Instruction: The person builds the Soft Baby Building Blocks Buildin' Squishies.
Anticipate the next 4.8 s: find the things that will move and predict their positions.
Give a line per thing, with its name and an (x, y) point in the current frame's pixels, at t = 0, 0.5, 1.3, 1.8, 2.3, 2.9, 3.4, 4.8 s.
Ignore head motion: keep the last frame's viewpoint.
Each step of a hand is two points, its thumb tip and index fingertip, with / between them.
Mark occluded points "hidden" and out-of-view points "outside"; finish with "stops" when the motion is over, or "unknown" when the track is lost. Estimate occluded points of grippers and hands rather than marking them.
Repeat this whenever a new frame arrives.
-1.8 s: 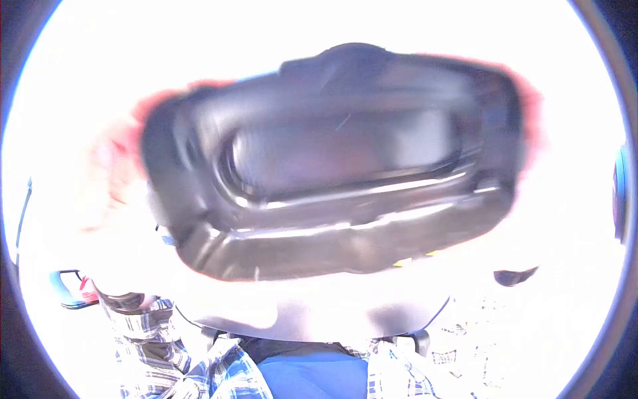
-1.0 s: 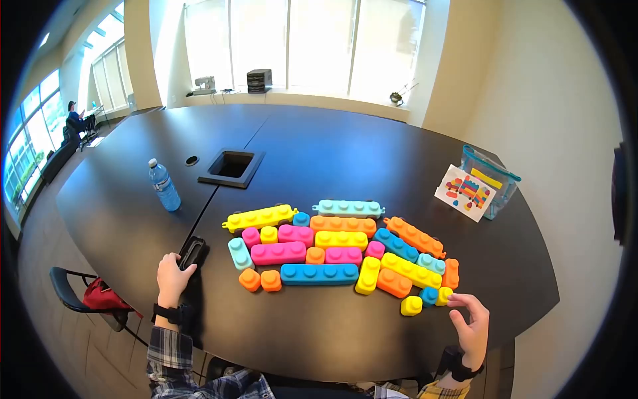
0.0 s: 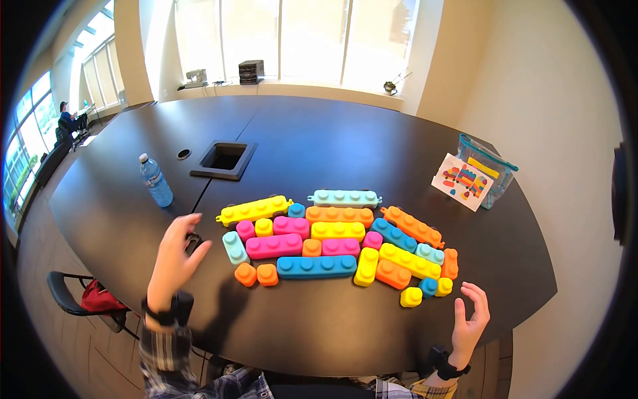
yellow wheeled base block: (254, 209) (258, 208) (327, 305) (337, 302) stops
pink one-stud block: (245, 229) (245, 229) (245, 229) (245, 229) (245, 229) (245, 229) (243, 229) (300, 296)
left hand: (206, 242)/(199, 213) (230, 228)/(237, 203) (288, 317)/(304, 288) (302, 318)/(312, 284) (297, 315)/(297, 290) (299, 311)/(298, 289) (237, 230)/(244, 218) (303, 302)/(295, 290)
right hand: (457, 297)/(462, 289) (443, 308)/(446, 304) (402, 306)/(407, 295) (376, 317)/(376, 302) (373, 324)/(372, 303) (369, 327)/(373, 305) (363, 329)/(366, 305) (361, 329)/(363, 306)

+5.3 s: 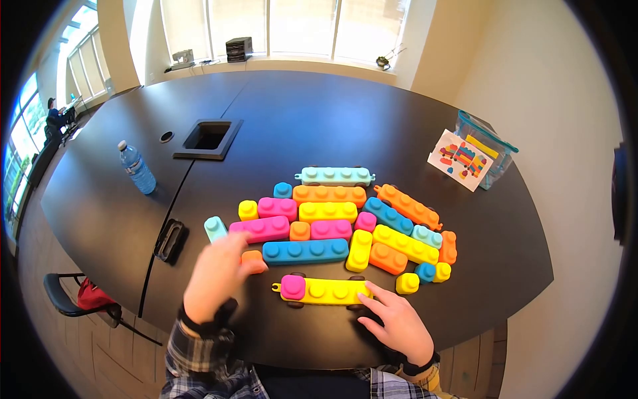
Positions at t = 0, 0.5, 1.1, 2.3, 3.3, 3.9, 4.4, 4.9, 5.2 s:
yellow wheeled base block: (325, 292) (325, 291) (331, 298) (327, 301) (329, 301) (327, 304) stops
pink three-stud block: (260, 229) (258, 228) (342, 276) (338, 291) stops
yellow one-stud block: (247, 209) (247, 209) (247, 209) (247, 209) (247, 209) (247, 209) (249, 210) (304, 276) (312, 286)
left hand: (260, 262)/(249, 236) (236, 231)/(234, 219) (306, 284)/(312, 262) (299, 296)/(302, 278) (294, 297)/(296, 279) (269, 263)/(268, 241) (243, 211)/(243, 199) (298, 288)/(305, 262) (308, 295)/(313, 272)
right hand: (361, 319)/(362, 296) (359, 318)/(358, 296) (367, 295)/(370, 263) (355, 299)/(353, 277) (370, 300)/(373, 277) (371, 299)/(371, 276) (366, 297)/(366, 281) stops

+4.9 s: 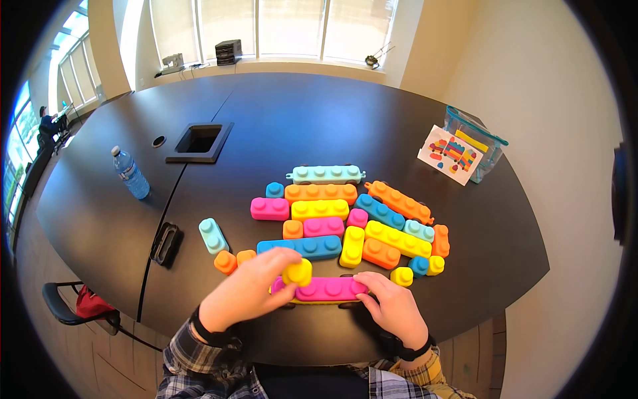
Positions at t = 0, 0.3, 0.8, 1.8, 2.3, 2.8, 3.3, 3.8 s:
yellow one-stud block: (298, 272) (306, 283) stops
light blue two-stud block: (213, 236) (213, 236) (213, 236) (213, 236) (213, 241) (211, 237) (285, 235) (350, 270)
left hand: (292, 285)/(298, 258) (303, 292)/(307, 269) (302, 296)/(305, 273) (283, 295)/(284, 276) (198, 237)/(212, 223) (198, 230)/(202, 219) (267, 237)/(271, 218) (312, 291)/(316, 235)
right hand: (358, 293)/(357, 276) (357, 293)/(356, 276) (354, 292)/(353, 277) (355, 292)/(355, 278) (355, 293)/(354, 278) (356, 293)/(356, 278) (356, 288)/(364, 253) (360, 286)/(365, 253)

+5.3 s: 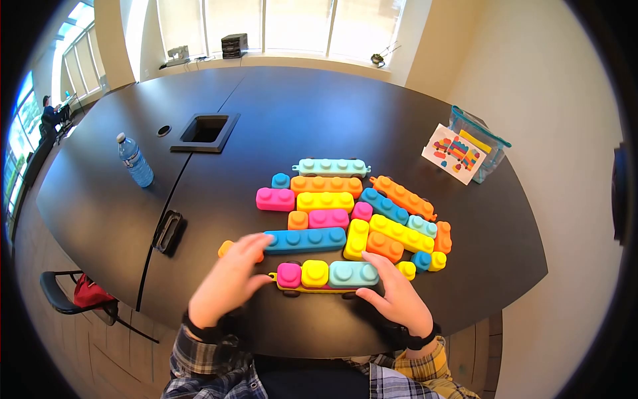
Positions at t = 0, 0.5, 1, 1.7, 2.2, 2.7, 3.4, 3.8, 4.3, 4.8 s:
yellow wheeled base block: (322, 290) (323, 289) (337, 289) (325, 290) (316, 289) (325, 290) (323, 290) (324, 291) (327, 292) (258, 190)
pink three-stud block: (329, 287) (329, 287) hidden hidden hidden hidden hidden hidden hidden (262, 182)
yellow one-stud block: (315, 272) (315, 272) (315, 272) (315, 272) (315, 272) (315, 272) (306, 270) (308, 271) (312, 273) (219, 187)
light blue two-stud block: (353, 274) (354, 273) (355, 273) (355, 274) (353, 273) (352, 279) (352, 279) (352, 279) (298, 216) (261, 168)
orange one-stud block: (225, 248) (228, 259) (335, 266) (336, 270) (336, 270) (336, 270) (336, 270) (336, 270) (340, 271) (234, 162)
orange one-stud block: (257, 255) (257, 255) (257, 255) (257, 255) (252, 251) (324, 266) (364, 270) (366, 271) (369, 273) (262, 142)
left hand: (268, 276)/(271, 240) (222, 263)/(222, 248) (327, 280)/(325, 256) (309, 275)/(310, 238) (248, 259)/(251, 242) (311, 279)/(325, 243) (292, 283)/(302, 257) (300, 285)/(308, 252) (303, 291)/(313, 251) (239, 203)/(223, 178)
right hand: (357, 286)/(362, 254) (361, 287)/(366, 256) (356, 287)/(360, 256) (356, 287)/(360, 257) (354, 287)/(359, 258) (344, 286)/(358, 236) (359, 284)/(364, 256) (358, 287)/(364, 255) (355, 291)/(359, 263) (359, 286)/(367, 242)

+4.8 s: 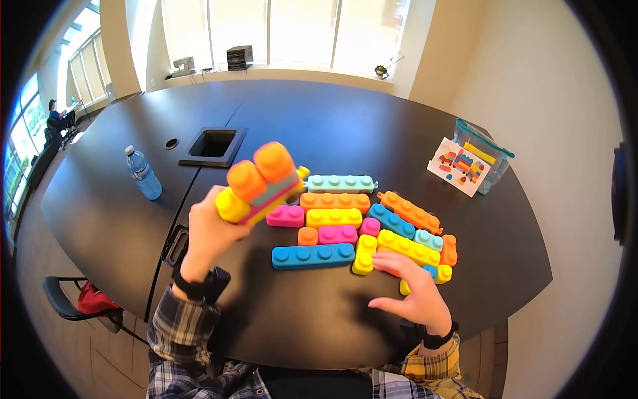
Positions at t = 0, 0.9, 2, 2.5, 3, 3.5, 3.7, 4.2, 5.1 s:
yellow wheeled base block: (269, 207) (261, 208) (257, 214) stops
light blue wheeled base block: (340, 184) (340, 184) (337, 184) (336, 173) (337, 295) (337, 302) stops
left hand: (250, 220)/(235, 195) (248, 217)/(236, 191) (282, 292)/(279, 278) (287, 296)/(283, 281) (299, 307)/(295, 281) (305, 316)/(309, 288) (306, 315)/(310, 289) (306, 314)/(310, 291) (308, 200)/(303, 197)
right hand: (368, 301)/(376, 259) (366, 329)/(367, 304) (353, 187)/(345, 174) (356, 186)/(349, 165) (357, 309)/(352, 282) (358, 312)/(353, 287) (371, 307)/(372, 287) (372, 307)/(371, 291) (370, 307)/(369, 291)

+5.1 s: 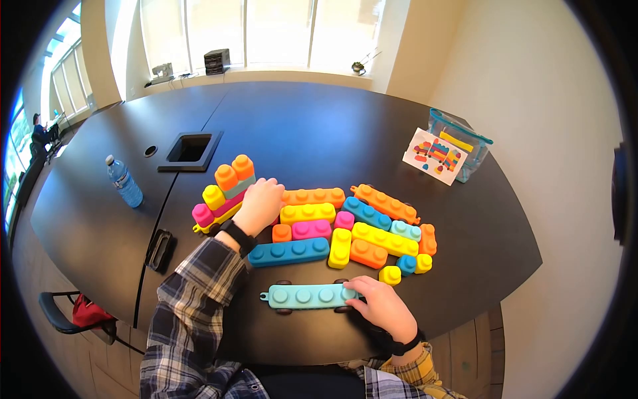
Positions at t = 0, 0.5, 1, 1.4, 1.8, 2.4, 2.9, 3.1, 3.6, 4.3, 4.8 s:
orange four-stud block: (311, 198) (311, 196) (298, 219) (308, 277) (313, 292) (310, 295) (310, 294) stops
left hand: (281, 198)/(276, 194) (282, 189)/(280, 186) (256, 236)/(250, 217) (261, 295)/(257, 272) (273, 299)/(269, 279) (272, 299)/(270, 282) (271, 299)/(267, 282) (272, 295)/(268, 280) (272, 294)/(268, 278) (265, 195)/(269, 191) (265, 187)/(267, 185)
right hand: (348, 300)/(346, 284) (347, 301)/(345, 284) (348, 301)/(345, 280) (340, 294)/(354, 250) (344, 302)/(346, 271) stops

